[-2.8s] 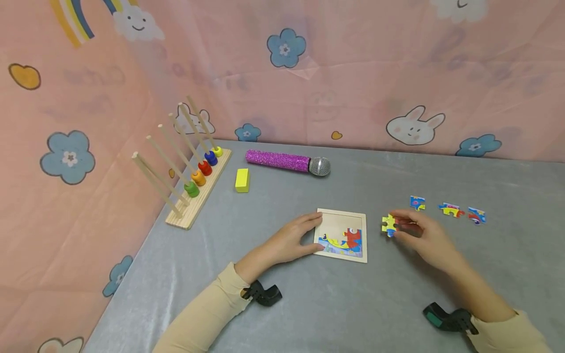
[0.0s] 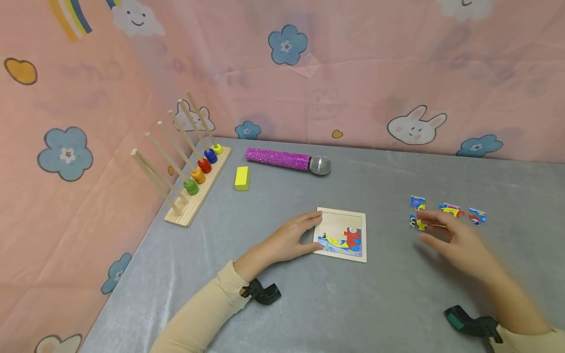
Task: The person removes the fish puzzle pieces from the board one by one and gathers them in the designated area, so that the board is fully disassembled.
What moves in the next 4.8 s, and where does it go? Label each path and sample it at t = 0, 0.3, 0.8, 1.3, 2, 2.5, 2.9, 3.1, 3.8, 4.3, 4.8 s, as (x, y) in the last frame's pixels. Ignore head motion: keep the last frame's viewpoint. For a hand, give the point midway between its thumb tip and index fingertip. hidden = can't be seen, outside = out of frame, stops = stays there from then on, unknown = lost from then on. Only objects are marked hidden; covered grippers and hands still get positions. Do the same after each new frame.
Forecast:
red fish-eye puzzle piece: (353, 235) (353, 235) (353, 235) (353, 235) (352, 235) (353, 235) (353, 235) (354, 234) (378, 222) (436, 227) (480, 237)
right hand: (423, 224) (391, 225) (361, 228) (358, 235) (359, 237) (358, 236) (358, 236) (359, 235) (382, 222) (437, 226) (479, 235)

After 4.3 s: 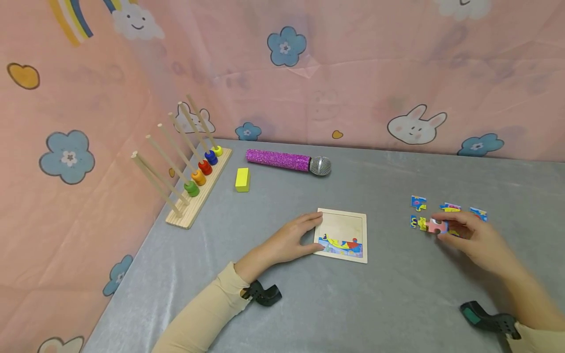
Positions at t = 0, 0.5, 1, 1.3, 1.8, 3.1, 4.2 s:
red fish-eye puzzle piece: (437, 227) (481, 236) stops
right hand: (439, 226) (481, 235) (483, 237) (486, 234) (468, 228) (337, 236) (334, 242)

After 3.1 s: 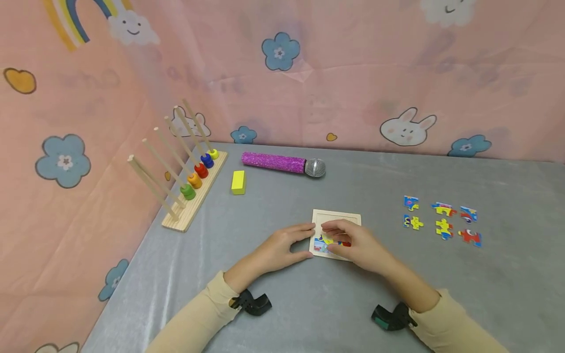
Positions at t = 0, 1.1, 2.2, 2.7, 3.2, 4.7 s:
light blue corner puzzle piece with yellow tip: (320, 245) (320, 244) (327, 239) (371, 238) (410, 240) (409, 241)
right hand: (332, 236) (330, 242) (335, 238) (377, 236) (416, 238) (415, 238)

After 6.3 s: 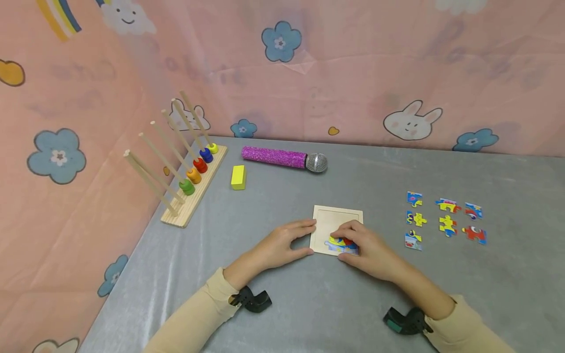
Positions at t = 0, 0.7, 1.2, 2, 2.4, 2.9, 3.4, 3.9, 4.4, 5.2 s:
yellow and blue fish-belly puzzle piece: (336, 244) (336, 243) (336, 244) (338, 241) (363, 238) (426, 242) (451, 247) stops
right hand: (340, 246) (341, 245) (342, 244) (344, 241) (367, 238) (429, 242) (453, 247) (452, 250) (457, 243) (408, 241)

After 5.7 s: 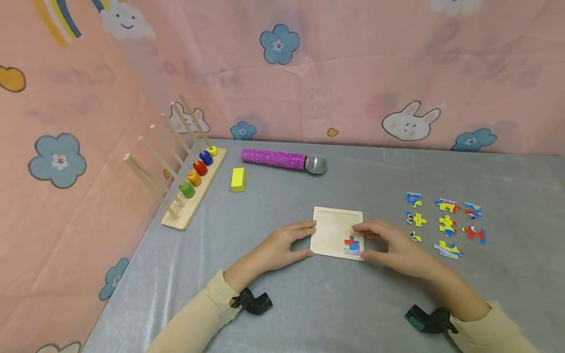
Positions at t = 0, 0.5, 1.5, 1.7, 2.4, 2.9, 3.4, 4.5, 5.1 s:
red and blue corner puzzle piece: (352, 246) (351, 245) (348, 243) (348, 243) (344, 245) (343, 246) (357, 240) (476, 255) (476, 256)
right hand: (362, 242) (357, 246) (358, 245) (358, 244) (353, 245) (353, 245) (365, 238) (481, 253) (484, 255)

